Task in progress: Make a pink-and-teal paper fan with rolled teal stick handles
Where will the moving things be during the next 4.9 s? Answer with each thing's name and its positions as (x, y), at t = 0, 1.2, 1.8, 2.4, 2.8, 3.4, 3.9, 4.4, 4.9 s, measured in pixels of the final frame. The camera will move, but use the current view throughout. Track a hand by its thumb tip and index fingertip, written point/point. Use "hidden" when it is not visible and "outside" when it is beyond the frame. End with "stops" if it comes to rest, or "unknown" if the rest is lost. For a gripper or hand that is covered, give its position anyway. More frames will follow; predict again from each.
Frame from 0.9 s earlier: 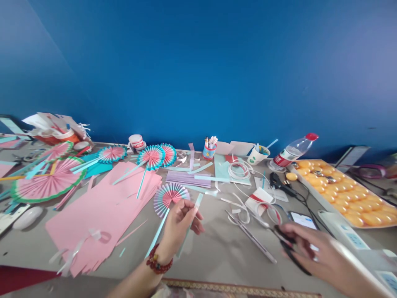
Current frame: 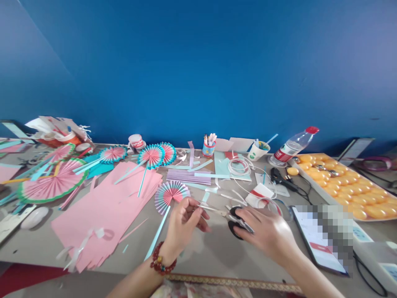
rolled teal paper stick: (198, 215) (201, 220) (200, 239) (216, 217) (195, 216) (191, 209) (188, 209) (189, 210) hidden
left hand: (203, 206)/(198, 208) (205, 212)/(202, 215) (204, 225)/(207, 229) (179, 202)/(182, 205) (184, 199)/(183, 201) (184, 199)/(183, 201) (178, 192)/(183, 199) (182, 197)/(183, 202) (184, 200)/(184, 203)
right hand: (236, 222)/(235, 216) (232, 219)/(233, 219) (207, 231)/(205, 227) (207, 212)/(206, 213) (198, 214)/(194, 217) (194, 210)/(192, 212) stops

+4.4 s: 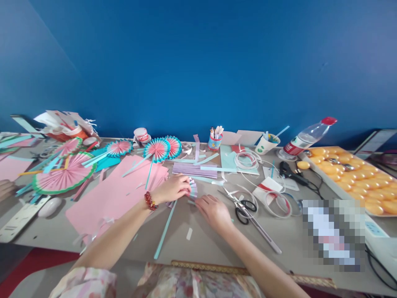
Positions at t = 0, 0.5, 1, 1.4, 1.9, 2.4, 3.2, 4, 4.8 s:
rolled teal paper stick: (195, 202) hidden hidden hidden hidden hidden hidden (201, 199) (227, 210)

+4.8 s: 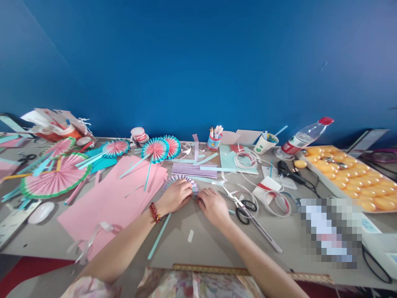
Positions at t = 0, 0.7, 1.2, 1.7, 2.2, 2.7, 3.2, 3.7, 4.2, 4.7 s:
pink, teal and lavender pleated paper fan: (182, 185) (186, 185) (194, 173) (212, 166) (214, 165) (206, 162) (194, 174) (190, 181) (191, 181) (191, 189)
rolled teal paper stick: (228, 211) (225, 193) (229, 198) (212, 214) (205, 209) (220, 214) (218, 193) (215, 197) (217, 197) (207, 199)
left hand: (191, 195)/(190, 197) (178, 178)/(179, 174) (188, 176)/(187, 175) (199, 163)/(198, 158) (205, 177)/(210, 176) (205, 179)/(208, 175) (192, 193)/(196, 191) (186, 200)/(194, 200) (178, 195)/(178, 184) (198, 197)/(201, 197)
right hand: (201, 200)/(198, 200) (208, 197)/(206, 199) (218, 193)/(221, 194) (227, 174)/(225, 174) (229, 172)/(227, 173) (227, 177)/(223, 171) (214, 193)/(219, 202) (213, 197)/(218, 206) (215, 198)/(221, 208) (212, 204)/(212, 209)

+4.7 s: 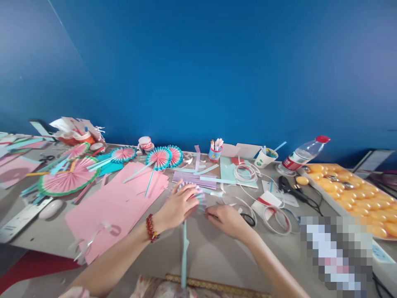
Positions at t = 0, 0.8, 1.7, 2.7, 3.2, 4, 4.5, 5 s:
rolled teal paper stick: (205, 209) (217, 210) (222, 210) (225, 205) (221, 200) (209, 198) (213, 201) (212, 205)
left hand: (194, 205)/(198, 205) (197, 207)/(197, 209) (196, 206)/(196, 208) (198, 208)/(197, 210) (197, 207)/(196, 209) (197, 206)/(194, 208) (192, 205)/(194, 208) (199, 210)/(206, 211)
right hand: (208, 214)/(209, 219) (209, 215)/(208, 219) (211, 210)/(207, 209) (204, 213)/(200, 215) (205, 216)/(201, 219) (205, 217)/(202, 218) (218, 221)/(211, 221) (211, 218)/(200, 212)

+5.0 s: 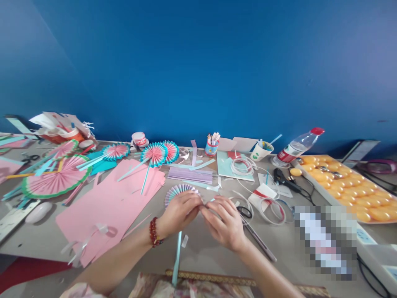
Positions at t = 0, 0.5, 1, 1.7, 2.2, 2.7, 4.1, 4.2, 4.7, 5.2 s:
rolled teal paper stick: (211, 201) (210, 205) (220, 223) (220, 227) (213, 219) (201, 215) (194, 213) stops
left hand: (198, 207)/(205, 207) (199, 203)/(201, 202) (194, 203)/(197, 188) (194, 219)/(196, 199) (188, 214)/(188, 210) (187, 208)/(188, 209) (185, 208)/(188, 210) stops
right hand: (210, 214)/(199, 208) (210, 205)/(208, 206) (207, 206)/(209, 212) (213, 214)/(212, 218) (211, 216)/(209, 219) (206, 218)/(208, 222) (197, 218)/(198, 219) stops

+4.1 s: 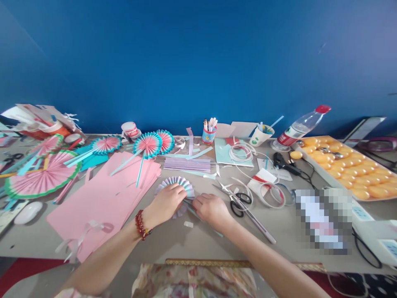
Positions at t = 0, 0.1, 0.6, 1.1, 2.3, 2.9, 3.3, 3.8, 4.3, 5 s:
rolled teal paper stick: (192, 202) (192, 202) (191, 201) (191, 202) (192, 201) (192, 201) (192, 201) (200, 202) (209, 204) (210, 222)
right hand: (196, 207)/(197, 208) (196, 207)/(197, 209) (195, 208)/(196, 209) (195, 207)/(197, 209) (195, 204)/(196, 206) (196, 201)/(196, 204) (194, 202)/(196, 203) (199, 199)/(199, 202) (204, 202)/(202, 204) (200, 202)/(193, 200)

